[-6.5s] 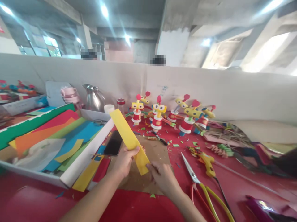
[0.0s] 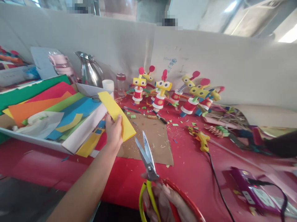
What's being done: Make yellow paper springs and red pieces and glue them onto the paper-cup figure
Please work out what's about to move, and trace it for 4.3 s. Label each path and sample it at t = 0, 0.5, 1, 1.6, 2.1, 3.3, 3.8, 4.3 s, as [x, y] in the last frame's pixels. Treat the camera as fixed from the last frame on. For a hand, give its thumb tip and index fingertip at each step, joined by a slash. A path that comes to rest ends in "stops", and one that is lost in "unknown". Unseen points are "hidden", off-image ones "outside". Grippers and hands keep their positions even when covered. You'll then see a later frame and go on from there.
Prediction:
scissors with red and yellow handles: [154, 181] [152, 182] [149, 172] [154, 171] [153, 170] [159, 187] stops
wide yellow paper strip: [117, 115] [116, 114] [120, 115] [121, 114] [126, 116] [123, 116] stops
left hand: [122, 114]/[118, 114] [122, 115]/[118, 114] [125, 115]/[120, 113] [126, 114]/[121, 112] [131, 115]/[126, 112] [125, 113]/[121, 114] stops
right hand: [164, 184]/[144, 176] [162, 186]/[143, 176] [155, 170]/[138, 170] [162, 168]/[149, 177] [161, 166]/[147, 177] [173, 189]/[149, 195] [178, 190]/[149, 195] [176, 190]/[150, 197]

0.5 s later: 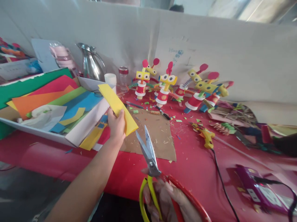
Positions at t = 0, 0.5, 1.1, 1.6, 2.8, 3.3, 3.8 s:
scissors with red and yellow handles: [155, 176] [152, 166] [157, 165] [156, 164] [162, 181] stops
wide yellow paper strip: [118, 108] [123, 109] [124, 108] [129, 110] [125, 110] stops
left hand: [124, 109]/[120, 108] [128, 109]/[123, 107] [129, 108]/[123, 106] [133, 109]/[128, 106] [128, 107]/[124, 108] stops
right hand: [165, 180]/[145, 170] [159, 164]/[140, 164] [166, 163]/[152, 171] [164, 161]/[150, 171] [177, 184]/[152, 188] [183, 185]/[152, 188] [180, 184]/[153, 190]

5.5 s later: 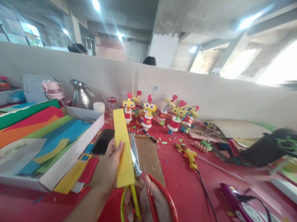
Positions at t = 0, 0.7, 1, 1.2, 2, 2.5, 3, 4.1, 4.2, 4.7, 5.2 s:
scissors with red and yellow handles: [139, 176] [139, 183] [143, 185] [142, 180] [143, 182] [145, 182] [142, 180] [141, 176] [141, 176] [142, 182] [140, 177]
wide yellow paper strip: hidden [125, 154] [126, 156] [128, 156] [129, 163] [130, 165] [129, 171] [131, 180] [131, 180] [128, 185] [129, 185]
right hand: [144, 172]/[128, 189] [144, 175]/[130, 189] [149, 180]/[140, 195] [148, 176]/[138, 189] [146, 176]/[133, 188] [151, 177]/[140, 191] [145, 176]/[130, 181] [143, 173]/[128, 182] [144, 172]/[130, 180] [148, 179]/[134, 184] [145, 174]/[133, 181]

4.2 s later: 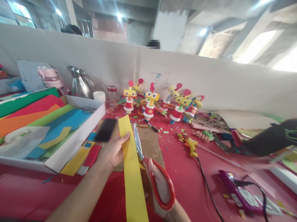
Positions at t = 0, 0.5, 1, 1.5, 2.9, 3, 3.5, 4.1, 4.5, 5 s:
scissors with red and yellow handles: [142, 162] [144, 168] [140, 162] [140, 163] [146, 157] [157, 156] [181, 163] [186, 164] stops
wide yellow paper strip: [132, 165] [130, 170] [130, 170] [129, 169] [131, 170] [131, 171] [138, 172] [136, 163] [142, 155] [131, 134]
left hand: [131, 134]/[133, 133] [129, 132]/[132, 133] [129, 133]/[131, 133] [128, 132]/[131, 132] [133, 135]/[134, 136] [131, 135]/[133, 135] [130, 139]/[131, 134] [126, 134]/[126, 129] [136, 141]/[134, 139] [129, 133]/[125, 135]
right hand: [145, 158]/[131, 165] [149, 164]/[135, 169] [146, 160]/[134, 166] [145, 161]/[133, 166] [156, 155]/[143, 163] [164, 155]/[149, 158] [179, 166]/[177, 161] [150, 161]/[149, 150] [146, 152]/[144, 149] [166, 140]/[163, 139]

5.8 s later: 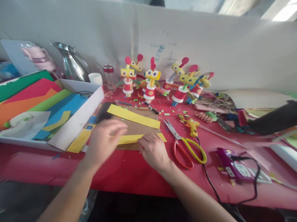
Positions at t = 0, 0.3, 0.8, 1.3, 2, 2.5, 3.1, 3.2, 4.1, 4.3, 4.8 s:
creased yellow paper strip: [133, 139] [132, 142] [131, 142] [130, 141] [131, 141] [132, 142] [131, 141] [131, 141] [131, 141] [130, 141] [126, 141]
left hand: [122, 128]/[125, 126] [130, 150]/[134, 151] [126, 145]/[126, 147] [127, 144]/[123, 146] [111, 142]/[106, 147] [105, 143]/[107, 142] [113, 160]/[115, 143] [112, 160]/[115, 144] [110, 160]/[113, 144] [110, 158]/[108, 142] [104, 145]/[108, 136]
right hand: [141, 144]/[140, 146] [141, 147]/[140, 150] [149, 144]/[151, 147] [151, 143]/[153, 144] [159, 144]/[157, 143] [165, 145]/[159, 147] [156, 155]/[153, 144] stops

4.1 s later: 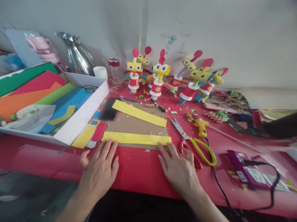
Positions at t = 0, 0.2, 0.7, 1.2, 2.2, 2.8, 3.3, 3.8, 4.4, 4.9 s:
creased yellow paper strip: [136, 139] [136, 139] [132, 138] [133, 139] [131, 139] [131, 140] [130, 140] [127, 138] [135, 140] [134, 140]
left hand: [115, 157]/[119, 141] [116, 155]/[114, 139] [110, 141]/[114, 133] [153, 156]/[152, 148] [149, 141]/[154, 138] [153, 143]/[157, 139] [154, 144]/[155, 145] [148, 141]/[150, 142] [137, 142]/[143, 142] [127, 140]/[135, 141]
right hand: [163, 155]/[160, 143] [163, 155]/[160, 143] [163, 155]/[159, 144] [166, 154]/[162, 146] [168, 142]/[163, 137] [170, 144]/[168, 143] [174, 145]/[167, 141] [161, 153]/[157, 140] stops

